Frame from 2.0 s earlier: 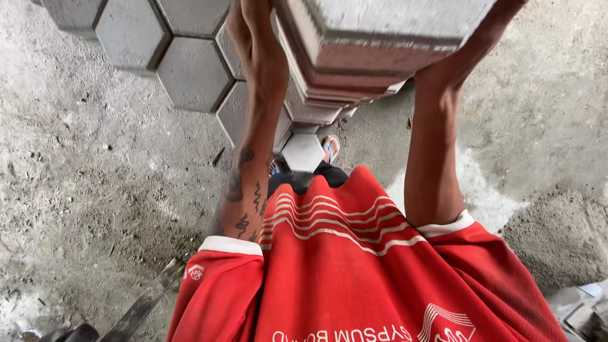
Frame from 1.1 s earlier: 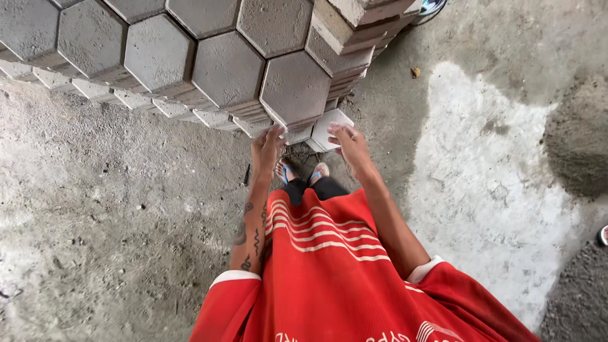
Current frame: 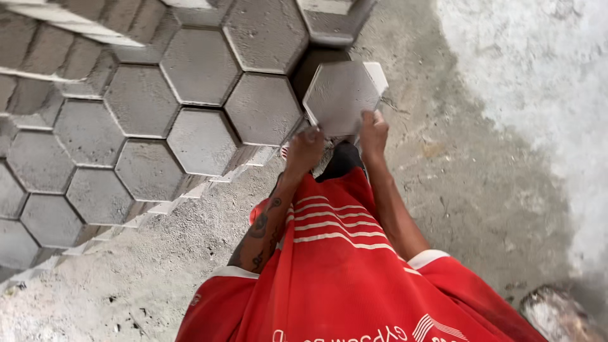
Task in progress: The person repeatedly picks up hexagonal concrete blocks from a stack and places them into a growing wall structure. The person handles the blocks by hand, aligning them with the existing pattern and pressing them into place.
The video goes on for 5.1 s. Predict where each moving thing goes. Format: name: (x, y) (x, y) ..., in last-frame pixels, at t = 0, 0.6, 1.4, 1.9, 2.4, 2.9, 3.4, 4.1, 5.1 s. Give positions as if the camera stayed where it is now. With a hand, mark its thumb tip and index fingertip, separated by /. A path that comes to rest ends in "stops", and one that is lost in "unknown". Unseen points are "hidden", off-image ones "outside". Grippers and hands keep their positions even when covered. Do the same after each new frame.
gray hexagonal concrete block: (342, 98) (351, 97) (312, 74) (255, 42) (256, 37) outside outside (261, 11) (261, 11)
gray hexagonal concrete block: (313, 68) (313, 68) (313, 68) (313, 68) (313, 68) (313, 68) (313, 68) (313, 68) (328, 85)
left hand: (326, 133)/(327, 133) (328, 63)/(327, 78) (290, 28)/(287, 39) (227, 6)/(228, 7) (222, 61)/(221, 58) (220, 23)/(215, 16) (219, 14)/(213, 10) (303, 116)/(312, 114) (325, 115)/(317, 120)
right hand: (359, 111)/(369, 109) (396, 94)/(386, 80) (374, 64)/(351, 43) (299, 26)/(295, 25) (276, 68)/(288, 69) (257, 8)/outside (265, 14)/(263, 8) (349, 80)/(348, 79) (343, 70)/(357, 67)

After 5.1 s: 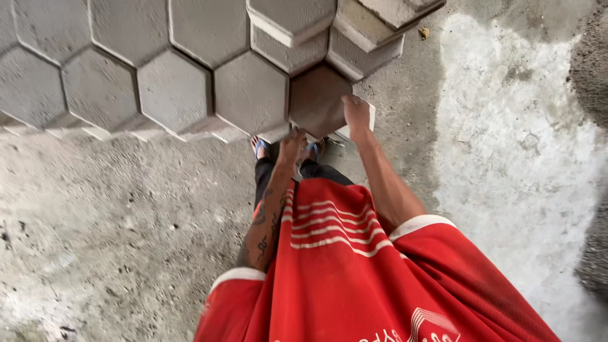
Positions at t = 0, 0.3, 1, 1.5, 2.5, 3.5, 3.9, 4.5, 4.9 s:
gray hexagonal concrete block: (320, 101) (320, 117) (324, 119) (308, 88) (265, 11) outside outside outside hidden
left hand: (305, 126)/(296, 126) (293, 129)/(293, 130) (303, 130)/(303, 136) (266, 85)/(266, 75) (232, 16)/outside (261, 18)/outside (260, 9)/outside (314, 136)/(305, 156) (305, 131)/(299, 127)
right hand: (339, 95)/(353, 99) (344, 126)/(344, 133) (355, 117)/(352, 118) (345, 95)/(355, 90) (250, 68)/(306, 48) (278, 25)/outside (297, 32)/(318, 6) (346, 128)/(347, 127) (344, 107)/(348, 108)

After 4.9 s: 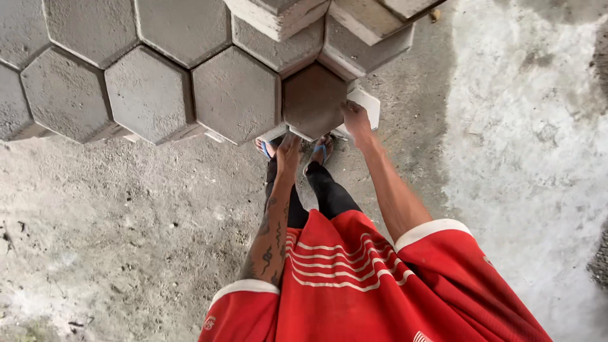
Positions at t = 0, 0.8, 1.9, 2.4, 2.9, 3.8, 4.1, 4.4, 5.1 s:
gray hexagonal concrete block: (314, 101) (317, 125) outside outside outside outside hidden hidden hidden
left hand: (299, 132)/(292, 127) (292, 129)/(295, 136) outside/(194, 10) (197, 33)/outside outside (235, 59)/(223, 26) (288, 145)/(298, 140) (291, 150)/(296, 149) (296, 124)/(297, 137)
right hand: (343, 104)/(348, 105) (342, 126)/(345, 121) outside/(325, 13) (218, 67)/(298, 31) (238, 9)/outside (313, 72)/(321, 43) (339, 133)/(341, 130) (352, 126)/(351, 123) (336, 128)/(335, 133)

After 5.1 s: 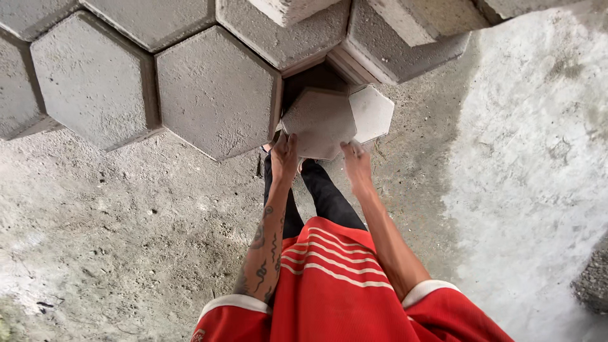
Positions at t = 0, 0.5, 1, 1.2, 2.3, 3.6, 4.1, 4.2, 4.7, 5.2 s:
gray hexagonal concrete block: (318, 124) (319, 144) (297, 325) hidden hidden hidden hidden hidden hidden hidden
gray hexagonal concrete block: hidden (317, 102) (317, 102) (317, 102) (317, 102) (317, 102) (317, 102) (317, 102) (317, 112) (318, 119)
left hand: (294, 134)/(294, 149) (296, 148)/(291, 163) (254, 204)/(249, 228) (37, 126)/(96, 198) unknown
right hand: (343, 144)/(340, 148) (345, 135)/(351, 123) (378, 224)/(396, 180) unknown

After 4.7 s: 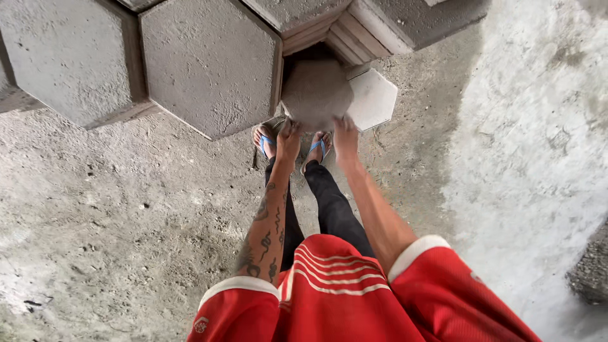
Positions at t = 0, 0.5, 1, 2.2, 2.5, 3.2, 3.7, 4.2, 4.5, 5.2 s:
gray hexagonal concrete block: (316, 93) (318, 101) (343, 206) hidden hidden hidden hidden hidden hidden hidden
gray hexagonal concrete block: hidden hidden (318, 95) (318, 95) (318, 95) (318, 95) (318, 95) (318, 95) (318, 95) (317, 82)
left hand: (304, 118)/(291, 111) (296, 114)/(285, 107) (298, 213)/(284, 186) unknown
right hand: (328, 115)/(338, 109) (348, 108)/(350, 95) (389, 203)/(397, 172) unknown

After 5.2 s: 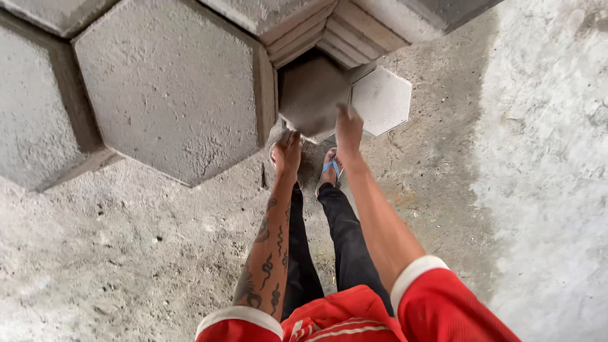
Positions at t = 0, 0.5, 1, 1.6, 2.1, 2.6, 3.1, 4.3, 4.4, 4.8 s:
gray hexagonal concrete block: (313, 95) (311, 127) (312, 133) (332, 179) hidden hidden hidden hidden hidden hidden
left hand: (296, 133)/(297, 132) (284, 144)/(283, 139) (283, 151)/(274, 142) (296, 190)/(284, 170) unknown
right hand: (338, 106)/(344, 108) (341, 136)/(357, 120) (337, 128)/(343, 111) (363, 179)/(373, 159) unknown

